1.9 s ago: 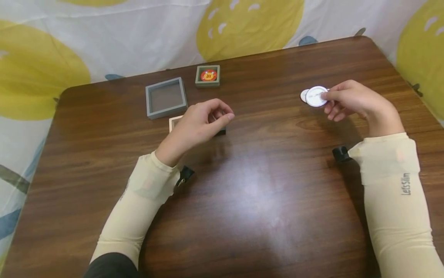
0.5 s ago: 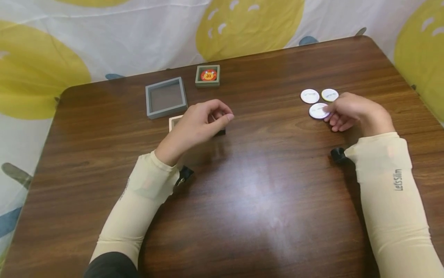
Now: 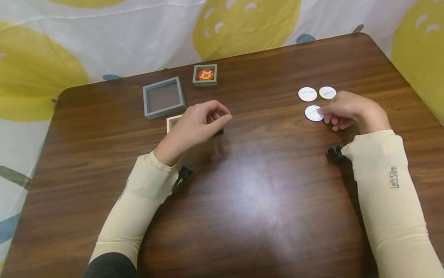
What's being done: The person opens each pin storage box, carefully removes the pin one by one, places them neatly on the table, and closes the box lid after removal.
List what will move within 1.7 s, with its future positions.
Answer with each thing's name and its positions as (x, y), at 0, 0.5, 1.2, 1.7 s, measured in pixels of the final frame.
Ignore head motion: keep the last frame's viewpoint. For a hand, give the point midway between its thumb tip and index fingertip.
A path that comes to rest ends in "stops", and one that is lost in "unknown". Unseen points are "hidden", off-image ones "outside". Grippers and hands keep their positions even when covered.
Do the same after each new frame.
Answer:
left hand: (227, 119) (223, 116) (222, 117) (205, 109)
right hand: (311, 119) (314, 98) (316, 77) (310, 81)

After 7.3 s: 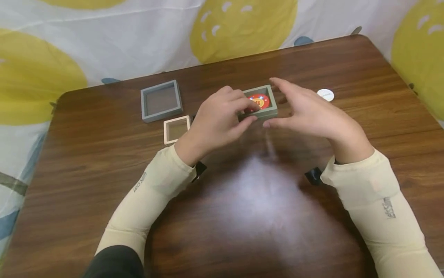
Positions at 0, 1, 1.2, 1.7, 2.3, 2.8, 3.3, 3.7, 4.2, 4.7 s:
green square display box: (258, 103) (252, 113) (253, 115) (251, 114) (254, 114) (251, 118) (245, 121) (244, 123) (242, 123) (246, 115)
red round pin badge: (259, 102) (251, 115) (251, 117) (250, 117) hidden hidden hidden hidden hidden hidden
left hand: (250, 117) (248, 116) (249, 117) (249, 120) (248, 120) (240, 125) (238, 130) (236, 133) (234, 134) (241, 126)
right hand: (260, 103) (249, 115) (249, 116) (257, 101) (252, 114) (252, 121) (246, 128) (243, 128) (242, 130) (239, 118)

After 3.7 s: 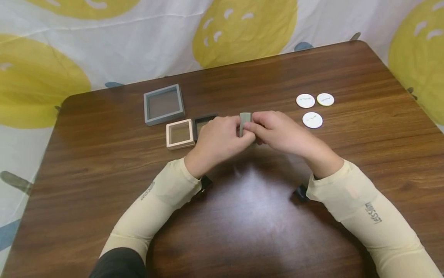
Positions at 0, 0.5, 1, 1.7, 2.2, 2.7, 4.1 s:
green square display box: (246, 126) (244, 126) (247, 119) (243, 116) (243, 112) stops
left hand: (237, 136) (235, 136) (242, 129) (246, 119) (243, 114) (241, 113) (238, 109)
right hand: (245, 131) (243, 133) (241, 121) (244, 114) (243, 111) (242, 110) (249, 104)

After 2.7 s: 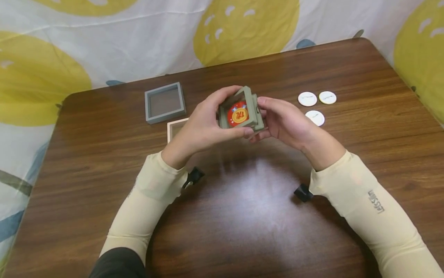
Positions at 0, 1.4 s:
right hand: (244, 109) (251, 103)

